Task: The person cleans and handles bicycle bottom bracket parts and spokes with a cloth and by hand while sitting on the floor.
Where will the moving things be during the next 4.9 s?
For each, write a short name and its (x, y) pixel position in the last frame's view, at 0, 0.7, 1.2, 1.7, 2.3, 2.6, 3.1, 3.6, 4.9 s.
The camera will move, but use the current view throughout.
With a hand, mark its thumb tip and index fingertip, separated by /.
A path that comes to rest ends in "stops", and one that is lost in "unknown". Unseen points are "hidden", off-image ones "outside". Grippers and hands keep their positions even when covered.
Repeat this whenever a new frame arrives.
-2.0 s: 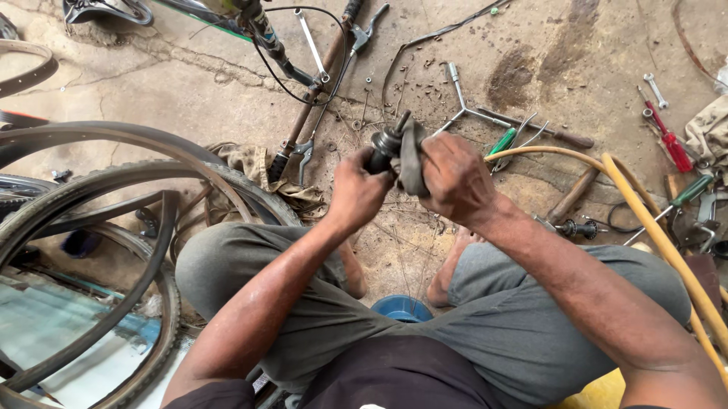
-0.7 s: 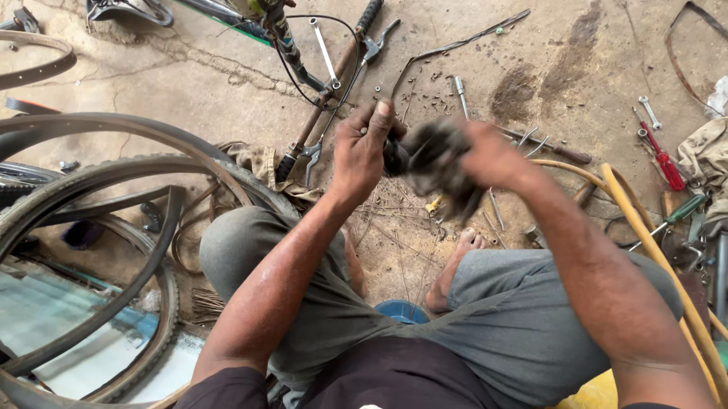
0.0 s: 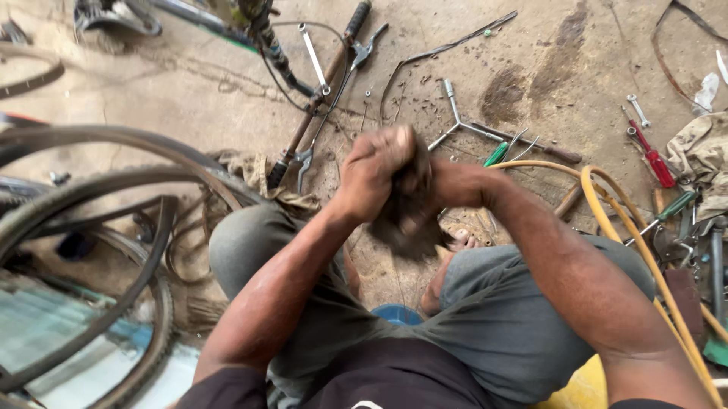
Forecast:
black bicycle hub with axle: (409, 168) (397, 148) (392, 140) (385, 141) (392, 166) (413, 165) (396, 134) (391, 147) (389, 158)
dirty grey cloth rag: (409, 216) (403, 258) (406, 145) (516, 104) (416, 177) (419, 199) (490, 157) (489, 136) (489, 136)
left hand: (407, 133)/(418, 170) (409, 142)/(421, 174) (357, 70)/(383, 81) (350, 79)/(374, 86) (394, 104)/(413, 128) (426, 85)/(433, 101) (333, 51)/(367, 66) (352, 125)/(361, 108) (361, 132)/(362, 113)
right hand: (413, 218)/(399, 197) (406, 244)/(380, 225) (399, 164)/(407, 132) (524, 91)/(524, 72) (403, 191)/(395, 167) (405, 183)/(405, 166) (447, 166)/(443, 147) (430, 169)/(441, 155) (425, 180)/(427, 178)

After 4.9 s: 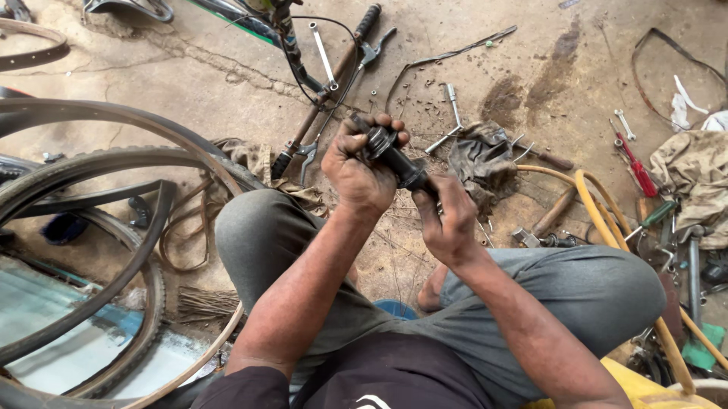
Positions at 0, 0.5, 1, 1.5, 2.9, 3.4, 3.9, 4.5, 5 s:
black bicycle hub with axle: (398, 161) (394, 162) (415, 159) (528, 197) (527, 179) stops
dirty grey cloth rag: (482, 161) (482, 161) (482, 161) (482, 161) (482, 161) (482, 161) (482, 161) (482, 161) (461, 161)
bunch of thin metal spokes: (395, 233) (395, 233) (395, 233) (395, 233) (395, 233) (395, 233) (395, 233) (382, 102) (367, 86)
left hand: (363, 139)/(364, 121) (363, 138)/(364, 128) (365, 119)/(363, 96) (441, 111)/(433, 94) (362, 132)/(373, 126) (345, 163)/(344, 168) (353, 186)/(339, 183) (379, 174)/(375, 174) (383, 168)/(381, 171)
right hand: (421, 190)/(422, 188) (423, 190)/(418, 182) (462, 159)/(443, 174) (516, 208)/(514, 207) (402, 146)/(410, 126) (370, 179)/(389, 161) (414, 176)/(427, 158) (418, 180)/(413, 184) (446, 185)/(449, 178)

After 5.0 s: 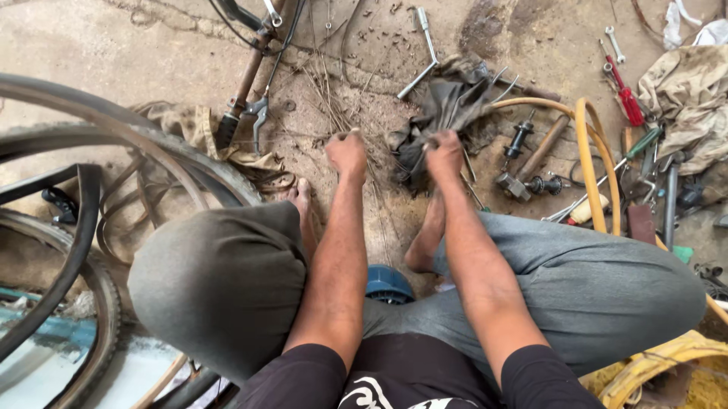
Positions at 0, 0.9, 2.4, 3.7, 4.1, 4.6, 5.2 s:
dirty grey cloth rag: (444, 116) (573, 137) (489, 144) stops
bunch of thin metal spokes: (341, 127) (371, 176) (292, 145) (265, 101) (265, 104) (276, 148) (316, 249)
left hand: (355, 133)/(353, 135) (365, 136)/(366, 135) (309, 154)/(294, 163) (312, 143)/(290, 142) (327, 137)/(317, 137) (325, 135)/(327, 141) (328, 132)/(325, 137)
right hand: (427, 143)/(430, 135) (548, 127)/(556, 116) (370, 156)/(362, 155) (333, 139)/(344, 108) (336, 150)/(337, 133) (336, 162)/(335, 145) (341, 184)/(334, 156)

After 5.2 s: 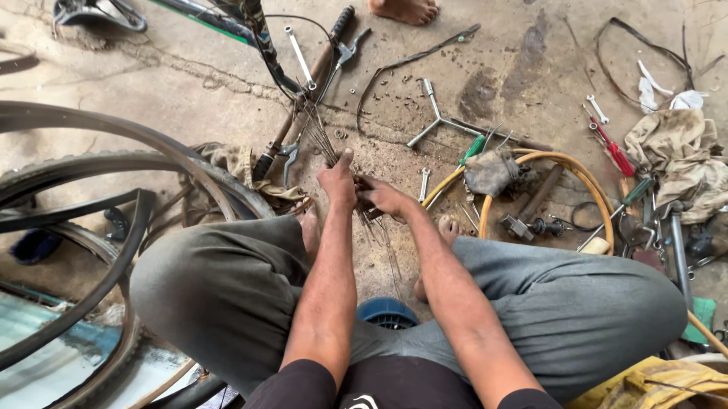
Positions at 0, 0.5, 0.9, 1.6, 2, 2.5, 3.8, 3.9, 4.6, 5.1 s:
bunch of thin metal spokes: (346, 176) (365, 158) (391, 178) (403, 171) (404, 176) (391, 176) (344, 162) (338, 158) (322, 163) (341, 187)
left hand: (348, 151)/(346, 155) (385, 152)/(380, 155) (405, 174)/(393, 168) (436, 181)/(414, 156) (428, 182)/(409, 155) (388, 153)/(387, 151) (356, 161)/(356, 162) (346, 152)/(339, 150) (331, 148)/(334, 163) (343, 169)/(345, 174)
right hand: (357, 197)/(352, 174) (367, 180)/(368, 181) (374, 184)/(380, 173) (410, 169)/(390, 162) (387, 173)/(384, 167) (384, 172)/(380, 175) (384, 217)/(398, 203) (385, 233)/(391, 215) (381, 196)/(381, 186) (361, 199)/(359, 198)

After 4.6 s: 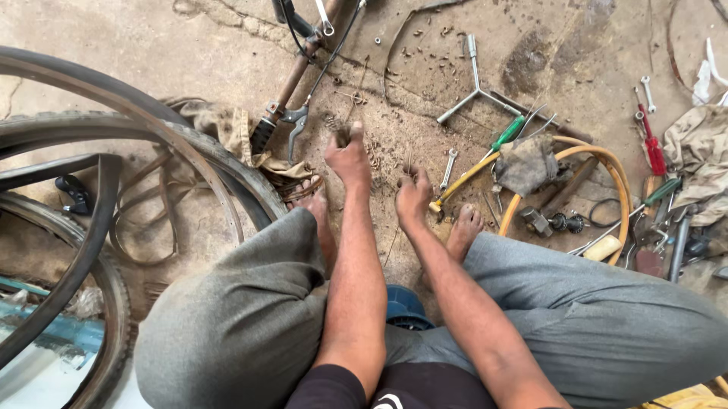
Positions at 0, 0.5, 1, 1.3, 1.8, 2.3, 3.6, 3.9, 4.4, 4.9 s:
bunch of thin metal spokes: (345, 139) (360, 163) (364, 173) (362, 173) (332, 165) (367, 157) (423, 190) (423, 191) (362, 170) (363, 189)
left hand: (358, 123)/(358, 139) (364, 143)/(366, 148) (361, 152)/(353, 152) (352, 149)/(351, 145) (326, 142)/(320, 143) (378, 132)/(372, 135) (439, 184)/(435, 189) (435, 194)/(434, 197) (371, 146)/(368, 146) (364, 154)/(360, 152)
right hand: (406, 178)/(406, 165) (388, 188)/(384, 183) (392, 163)/(387, 153) (382, 118)/(382, 120) (359, 127)/(368, 126) (383, 163)/(386, 157) (457, 162)/(446, 155) (418, 188)/(420, 180) (459, 147)/(458, 144) (422, 135)/(428, 118)

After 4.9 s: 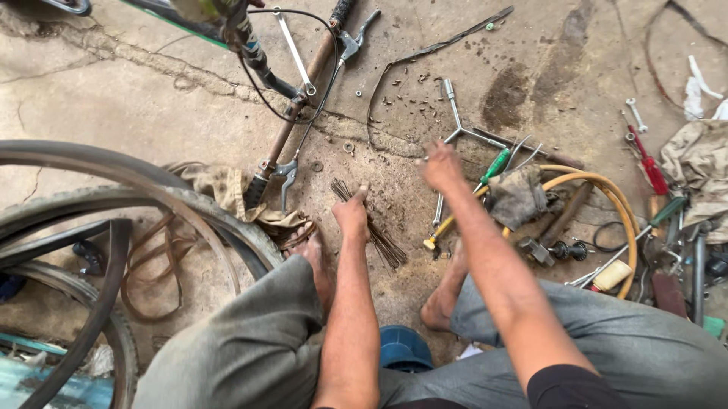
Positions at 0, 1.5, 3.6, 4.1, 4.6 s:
bunch of thin metal spokes: (366, 223) (364, 222) (366, 254) (329, 178) (343, 201)
left hand: (364, 189)/(361, 187) (352, 190)/(349, 191) (359, 161)/(368, 187) (366, 161)/(357, 176) (385, 161)/(361, 173)
right hand: (420, 166)/(424, 149) (379, 128)/(374, 107) (393, 227)/(395, 224) (384, 203)/(389, 207) (352, 208)/(356, 209)

